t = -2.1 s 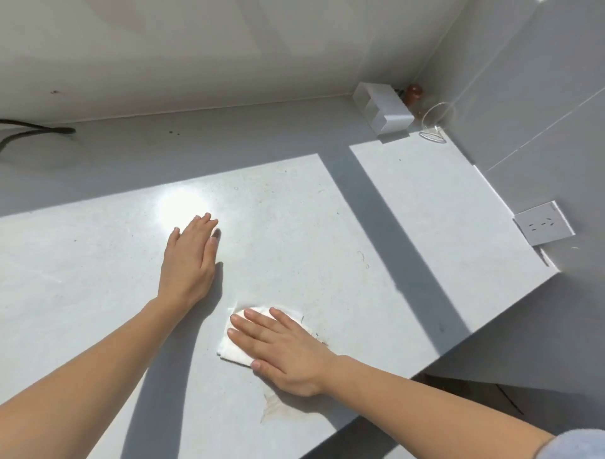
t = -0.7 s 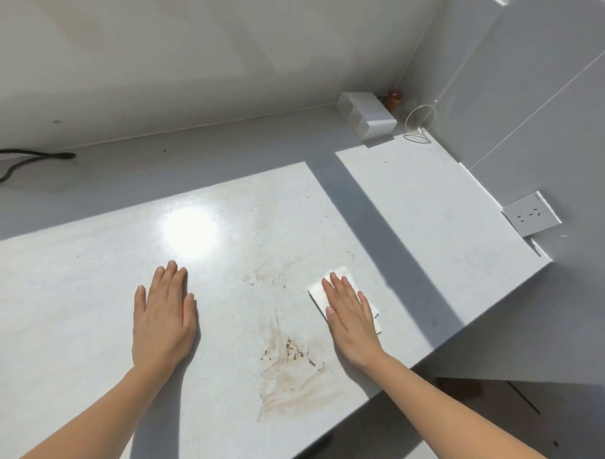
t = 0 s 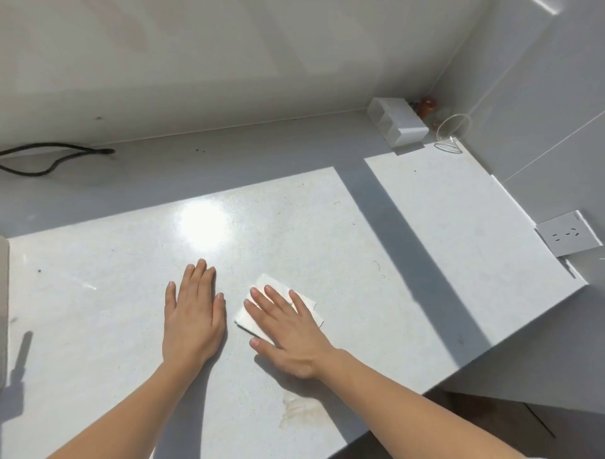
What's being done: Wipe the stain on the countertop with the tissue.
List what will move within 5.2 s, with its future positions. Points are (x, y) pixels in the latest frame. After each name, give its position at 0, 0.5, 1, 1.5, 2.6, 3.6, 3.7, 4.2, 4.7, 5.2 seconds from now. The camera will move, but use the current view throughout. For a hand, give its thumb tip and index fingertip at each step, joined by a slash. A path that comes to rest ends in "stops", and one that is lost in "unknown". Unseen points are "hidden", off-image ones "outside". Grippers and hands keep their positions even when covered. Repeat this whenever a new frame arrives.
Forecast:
white paper tissue: (274, 311) (327, 261) (259, 372) (265, 380) (263, 327) (377, 281) (369, 294) (304, 349) (250, 374) (325, 385)
left hand: (216, 294)/(210, 268) (216, 294)/(211, 268) (211, 289)/(213, 269) (273, 383)/(275, 343) (267, 327)/(266, 290) (378, 290)/(400, 275) (366, 306)/(391, 293) (301, 372)/(330, 344) (266, 378)/(257, 333) (346, 380)/(325, 338)
right hand: (253, 338)/(248, 299) (309, 269)/(310, 241) (244, 417)/(233, 401) (405, 305)/(404, 283) (403, 307)/(404, 283) (407, 302)/(413, 278) (407, 303)/(413, 279) (404, 303)/(414, 281) (402, 305)/(408, 286) (399, 307)/(401, 290)

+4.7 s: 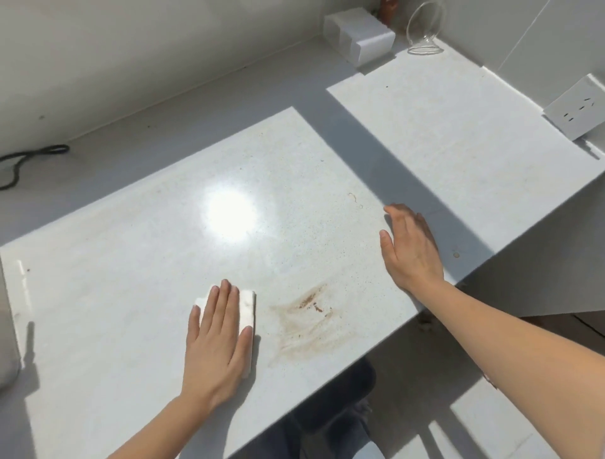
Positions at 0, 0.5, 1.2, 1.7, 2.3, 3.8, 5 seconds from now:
white paper tissue: (230, 324) (306, 322) (286, 307) (367, 332) (240, 368) (212, 335) (185, 250)
left hand: (244, 324)/(233, 286) (326, 313)/(300, 278) (299, 298)/(277, 265) (373, 351)/(385, 308) (225, 352)/(236, 335) (240, 333)/(195, 308) (206, 249)/(173, 232)

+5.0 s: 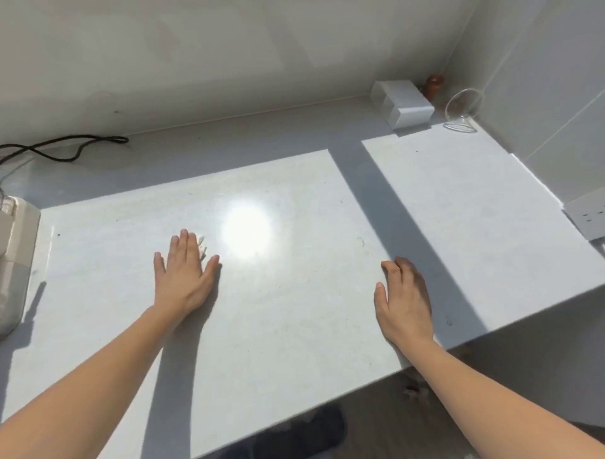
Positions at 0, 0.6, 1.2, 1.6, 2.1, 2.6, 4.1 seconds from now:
white paper tissue: (195, 252) (251, 282) (74, 337) (183, 294) (201, 285) (198, 257) (359, 347)
left hand: (213, 255)/(189, 233) (266, 289)/(247, 255) (98, 339)/(60, 316) (201, 307)/(184, 268) (211, 309)/(214, 264) (213, 276)/(209, 236) (360, 370)/(382, 327)
right hand: (381, 285)/(387, 268) (375, 284)/(383, 267) (245, 278)/(249, 253) (245, 277)/(250, 254) (244, 273)/(251, 252) (248, 268)/(251, 248) (401, 273)/(410, 250)

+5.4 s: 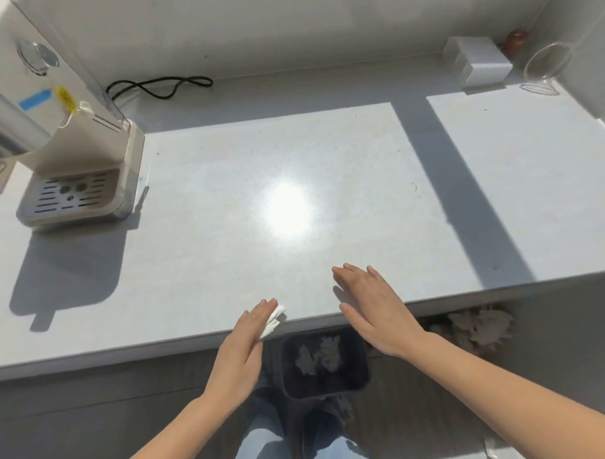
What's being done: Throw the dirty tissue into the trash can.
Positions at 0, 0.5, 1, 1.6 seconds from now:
white paper tissue: (270, 322) (279, 391) (317, 413) (327, 379)
left hand: (250, 339)/(277, 299) (282, 362)/(287, 363) (315, 372)/(327, 396) (319, 388)/(316, 381)
right hand: (341, 301)/(333, 267) (284, 391)/(276, 360) (320, 411)/(314, 403) (338, 383)/(338, 377)

